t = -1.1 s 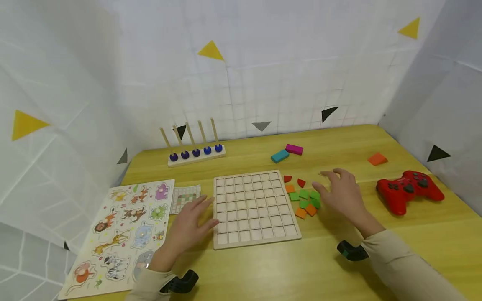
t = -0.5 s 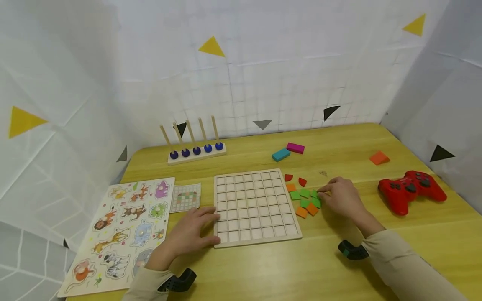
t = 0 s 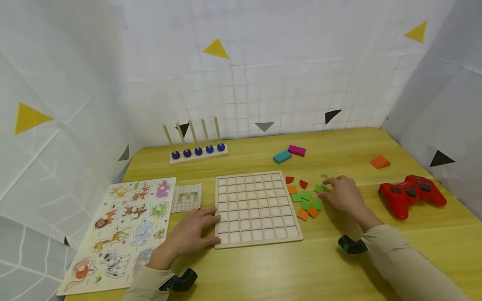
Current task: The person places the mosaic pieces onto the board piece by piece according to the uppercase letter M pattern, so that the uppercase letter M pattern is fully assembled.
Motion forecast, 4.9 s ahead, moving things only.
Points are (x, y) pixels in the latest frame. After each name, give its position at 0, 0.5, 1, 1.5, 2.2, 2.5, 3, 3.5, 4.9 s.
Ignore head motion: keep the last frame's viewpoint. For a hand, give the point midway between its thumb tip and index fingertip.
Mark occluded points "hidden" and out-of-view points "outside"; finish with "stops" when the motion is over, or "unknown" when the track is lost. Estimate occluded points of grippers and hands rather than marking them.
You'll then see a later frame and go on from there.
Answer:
red quarter-circle tile: (289, 180) (289, 180) (289, 180) (289, 180) (288, 174) (289, 174) (282, 172) (235, 199) (235, 198)
green square tile: (319, 189) (313, 187) (267, 199) (318, 183) hidden hidden hidden (317, 184) (317, 184)
right hand: (326, 190) (321, 190) (278, 201) (325, 185) (293, 178) (295, 173) (285, 175) (239, 200) unknown

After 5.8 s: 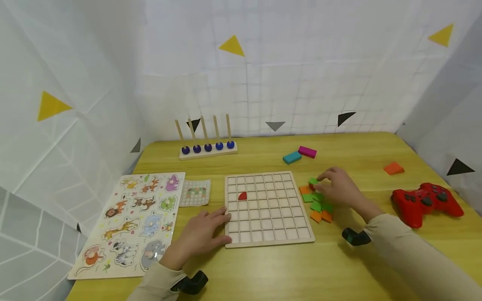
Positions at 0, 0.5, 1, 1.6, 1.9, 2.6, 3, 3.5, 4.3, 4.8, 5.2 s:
green square tile: (313, 182) (259, 194) stops
orange square tile: (305, 190) (305, 190) (305, 190) (305, 190) (305, 190) (305, 190) (306, 188) (303, 184) (266, 193) stops
right hand: (319, 186) (267, 195) (261, 195) (263, 195) (293, 182) (314, 190) (312, 189) (309, 188) (274, 195) stops

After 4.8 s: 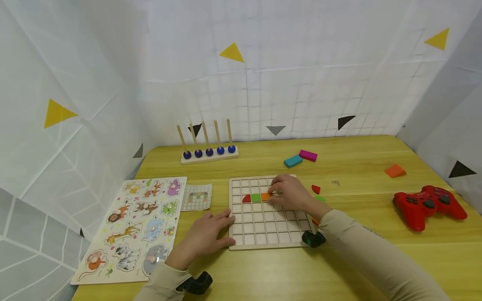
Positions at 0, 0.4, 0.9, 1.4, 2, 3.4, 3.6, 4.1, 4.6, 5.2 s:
green square tile: (309, 202) (309, 202) (309, 202) (309, 202) (310, 199) (276, 196) stops
right hand: (273, 198) (274, 198) (309, 185) (321, 198) (315, 201) (282, 197) (283, 197) (291, 192) (325, 188) (322, 190)

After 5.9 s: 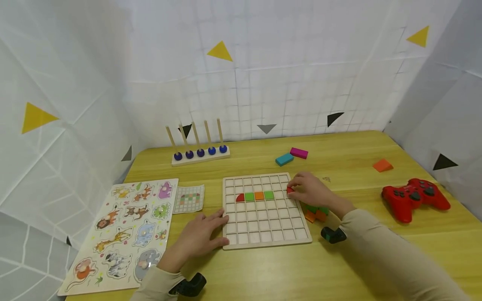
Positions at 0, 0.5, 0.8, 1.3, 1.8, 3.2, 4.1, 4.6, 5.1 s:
red quarter-circle tile: (290, 190) (279, 193) stops
green square tile: (312, 198) (312, 198) (312, 198) (312, 198) (312, 198) (302, 191) (252, 206) (244, 206) (242, 206)
right hand: (293, 192) (283, 194) (281, 194) (283, 195) (306, 188) (310, 193) (260, 207) (251, 208) (250, 207)

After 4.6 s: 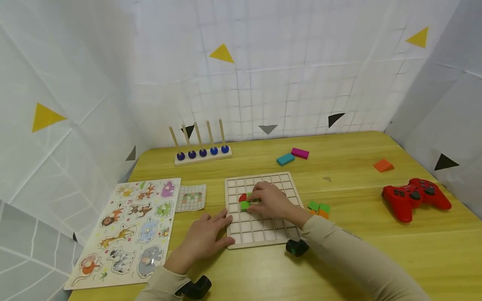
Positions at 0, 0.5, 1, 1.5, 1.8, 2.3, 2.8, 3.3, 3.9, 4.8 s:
orange square tile: (324, 215) (324, 215) (324, 215) (324, 215) (324, 215) (326, 220) (325, 221) (322, 218) (294, 215) (280, 214)
right hand: (252, 207) (251, 206) (251, 207) (302, 191) (328, 210) (334, 224) (334, 224) (331, 224) (303, 219) (288, 217)

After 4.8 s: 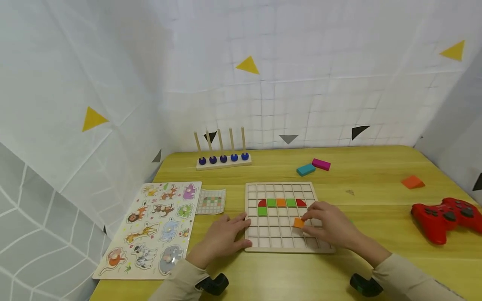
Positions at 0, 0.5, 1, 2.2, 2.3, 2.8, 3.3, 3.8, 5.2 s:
orange square tile: (299, 222) (287, 218) (266, 222) stops
right hand: (308, 227) (296, 221) (275, 224) (270, 222) (270, 222) (270, 222) (305, 209) (350, 224) (359, 225)

